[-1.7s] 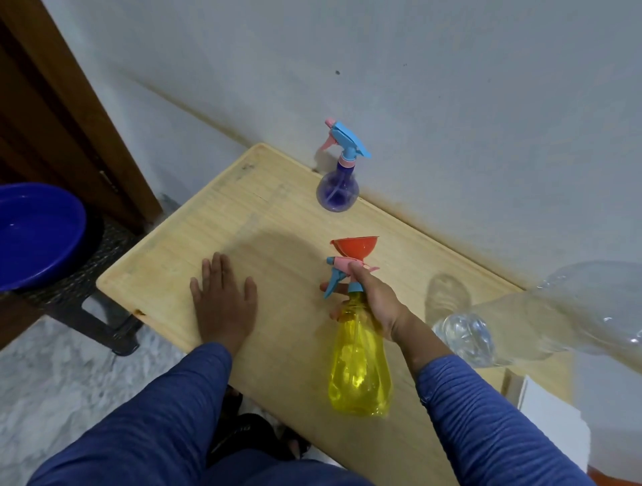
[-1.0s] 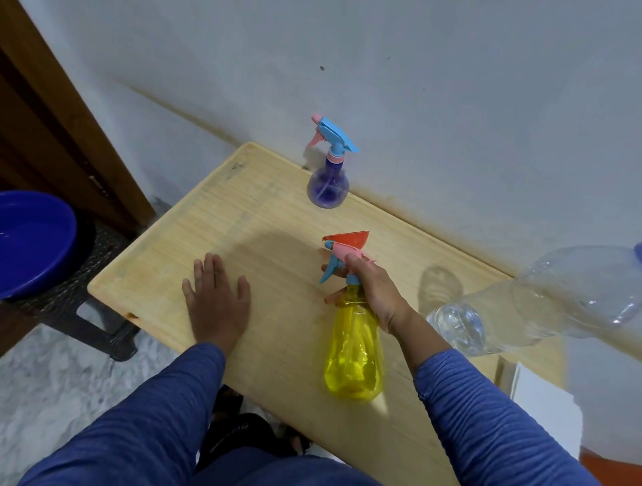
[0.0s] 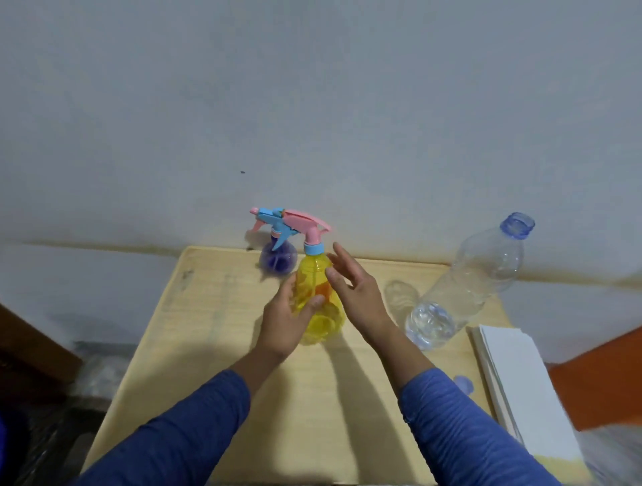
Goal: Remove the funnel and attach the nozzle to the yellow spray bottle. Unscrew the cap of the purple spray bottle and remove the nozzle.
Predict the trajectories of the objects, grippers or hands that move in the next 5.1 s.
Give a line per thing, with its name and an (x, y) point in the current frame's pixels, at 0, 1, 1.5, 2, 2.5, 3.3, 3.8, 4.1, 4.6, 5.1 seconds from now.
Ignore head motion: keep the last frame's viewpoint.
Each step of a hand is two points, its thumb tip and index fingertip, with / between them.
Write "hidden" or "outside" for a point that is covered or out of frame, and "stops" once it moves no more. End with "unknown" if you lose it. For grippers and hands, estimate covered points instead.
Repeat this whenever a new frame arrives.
yellow spray bottle: (317, 286) (338, 239) (334, 243) stops
purple spray bottle: (278, 258) (278, 258) (278, 258) (278, 258) (278, 258) (275, 254) (312, 314) (328, 342) stops
blue spray nozzle with pink trigger: (271, 218) (271, 218) (271, 218) (271, 218) (271, 218) (272, 215) (308, 268) (335, 301) (340, 310) (340, 318)
left hand: (323, 296)/(307, 273) (338, 253)/(325, 233) (340, 253)/(322, 239) (318, 262)/(300, 252) (260, 251)/(258, 245) (271, 255)/(269, 238) (321, 330)/(305, 288) (339, 359)/(325, 317) (342, 361)/(329, 327) (336, 363)/(326, 325)
right hand: (325, 269)/(333, 243) (343, 251)/(347, 227) (341, 251)/(345, 229) (345, 266)/(351, 265) (293, 251)/(302, 245) (270, 242)/(276, 231) (307, 304)/(314, 285) (329, 332)/(335, 314) (327, 326)/(350, 293) (339, 329)/(339, 290)

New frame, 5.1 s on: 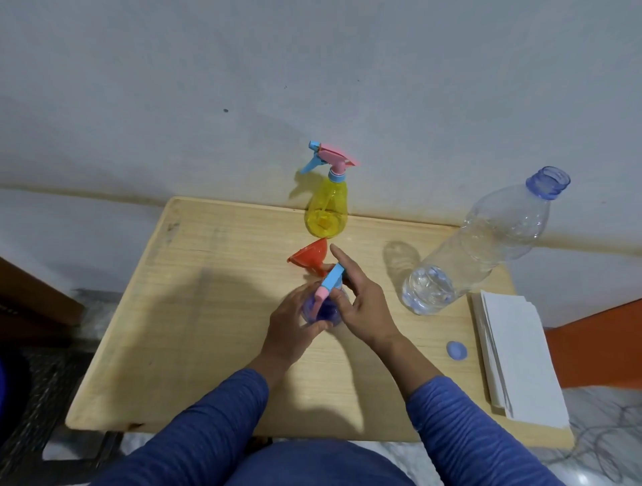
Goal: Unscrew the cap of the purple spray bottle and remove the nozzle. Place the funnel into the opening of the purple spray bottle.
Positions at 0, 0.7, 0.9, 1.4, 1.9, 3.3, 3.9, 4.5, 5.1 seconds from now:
blue spray nozzle with pink trigger: (330, 282) (340, 281) (344, 277) (344, 267) (318, 185) (364, 273) (369, 278) stops
red funnel: (311, 256) (311, 256) (311, 256) (311, 256) (311, 256) (311, 256) (310, 256) (307, 256) (317, 242)
right hand: (330, 292)/(331, 250) (327, 299)/(337, 242) (341, 298)/(340, 244) (334, 278)/(335, 235) (319, 210)/(331, 160) (362, 284)/(379, 261) (314, 255)/(311, 235) (325, 250)/(325, 224) (329, 245)/(330, 238)

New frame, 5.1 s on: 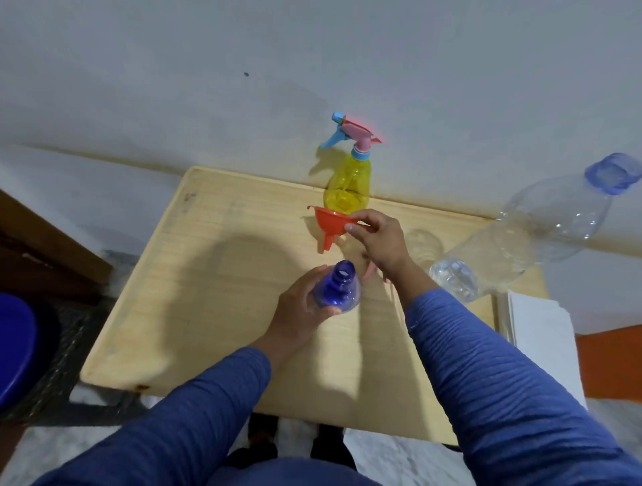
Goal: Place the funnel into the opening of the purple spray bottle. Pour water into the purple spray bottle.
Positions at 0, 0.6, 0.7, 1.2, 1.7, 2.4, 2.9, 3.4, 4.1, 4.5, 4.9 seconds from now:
red funnel: (332, 223) (354, 244) (352, 249) (349, 259) stops
large clear plastic water bottle: (527, 230) (527, 230) (527, 230) (527, 230) (514, 239) (449, 249) (480, 268) (484, 260) (491, 250) (489, 249) (484, 246)
left hand: (338, 310)/(333, 270) (337, 313)/(331, 270) (338, 313)/(331, 272) (342, 312)/(335, 271) (348, 315)/(339, 276) (347, 314)/(337, 275) (344, 313)/(333, 272) (342, 310)/(329, 269) (342, 311)/(331, 268) (343, 311)/(332, 269) (351, 316)/(341, 274)
right hand: (345, 228)/(346, 220) (375, 263)/(376, 246) (370, 274)/(371, 259) (449, 277)/(492, 255) (479, 233)/(595, 194) (429, 265)/(433, 182) (463, 282)/(425, 222) (470, 278)/(427, 225) (474, 270)/(424, 225) (469, 274)/(421, 222) (456, 261)/(471, 173)

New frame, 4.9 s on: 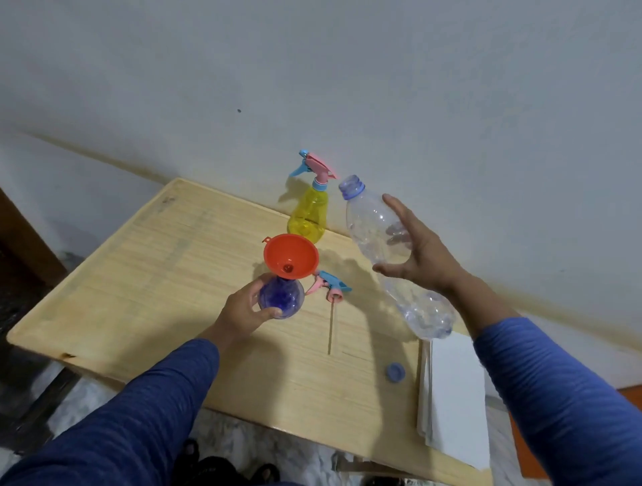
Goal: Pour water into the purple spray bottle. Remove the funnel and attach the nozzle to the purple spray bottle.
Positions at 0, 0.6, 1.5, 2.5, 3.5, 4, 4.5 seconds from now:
blue spray nozzle with pink trigger: (331, 284) (331, 284) (331, 284) (331, 284) (331, 284) (325, 276) (365, 214)
red funnel: (291, 257) (291, 257) (291, 257) (303, 231) (282, 254) stops
large clear plastic water bottle: (395, 257) (415, 258) (430, 267) stops
right hand: (375, 268)/(385, 196) (391, 257)/(472, 225) (389, 299)/(409, 292) (315, 243)/(316, 237) (307, 257)/(313, 241) (329, 291)/(335, 276) (349, 231)/(387, 211)

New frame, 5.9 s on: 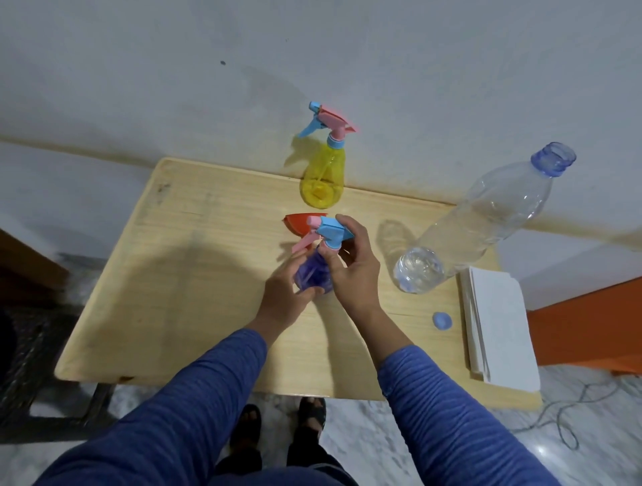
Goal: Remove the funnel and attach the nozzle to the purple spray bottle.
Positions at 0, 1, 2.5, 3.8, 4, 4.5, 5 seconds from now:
blue spray nozzle with pink trigger: (330, 230) (313, 235) (315, 229) (326, 233) (327, 234) (326, 233) (322, 232)
right hand: (325, 250)/(334, 219) (318, 252)/(325, 225) (318, 250)/(335, 209) (317, 261)/(332, 219) (323, 258)/(331, 222) (310, 256)/(330, 222) (315, 256)/(329, 216)

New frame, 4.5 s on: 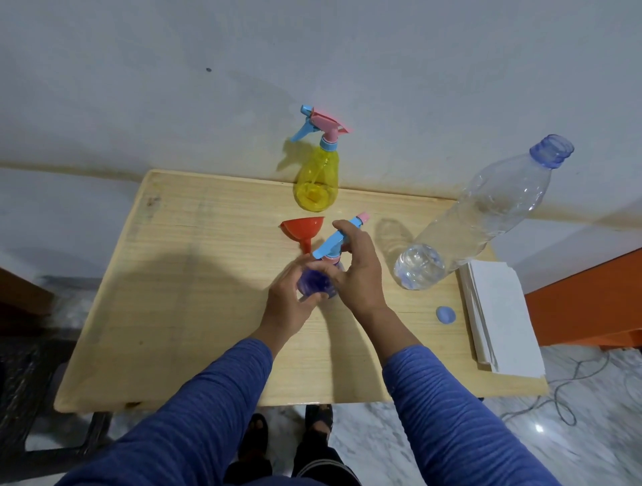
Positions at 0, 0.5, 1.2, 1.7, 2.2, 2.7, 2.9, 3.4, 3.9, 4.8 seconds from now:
purple spray bottle: (317, 280) (317, 278) (318, 278) (316, 278) (331, 273) (333, 314) (332, 318) (336, 320) (339, 323) (309, 265)
blue spray nozzle with pink trigger: (336, 240) (337, 241) (337, 242) (337, 239) (359, 202) (296, 249) (292, 256) (292, 259) (292, 261) (304, 190)
left hand: (326, 295)/(316, 260) (326, 295)/(315, 256) (325, 296)/(315, 259) (321, 294)/(316, 260) (278, 294)/(256, 273) (203, 324)/(178, 312) (204, 324)/(177, 312) (204, 323)/(177, 314) (203, 324)/(176, 313) (316, 269)/(292, 240)
right hand: (314, 262)/(331, 226) (319, 262)/(331, 221) (319, 260)/(339, 218) (313, 261)/(361, 214) (340, 212)/(361, 172) (300, 235)/(279, 244) (294, 243)/(279, 252) (286, 247)/(273, 251) (293, 251)/(277, 257) (301, 188)/(278, 178)

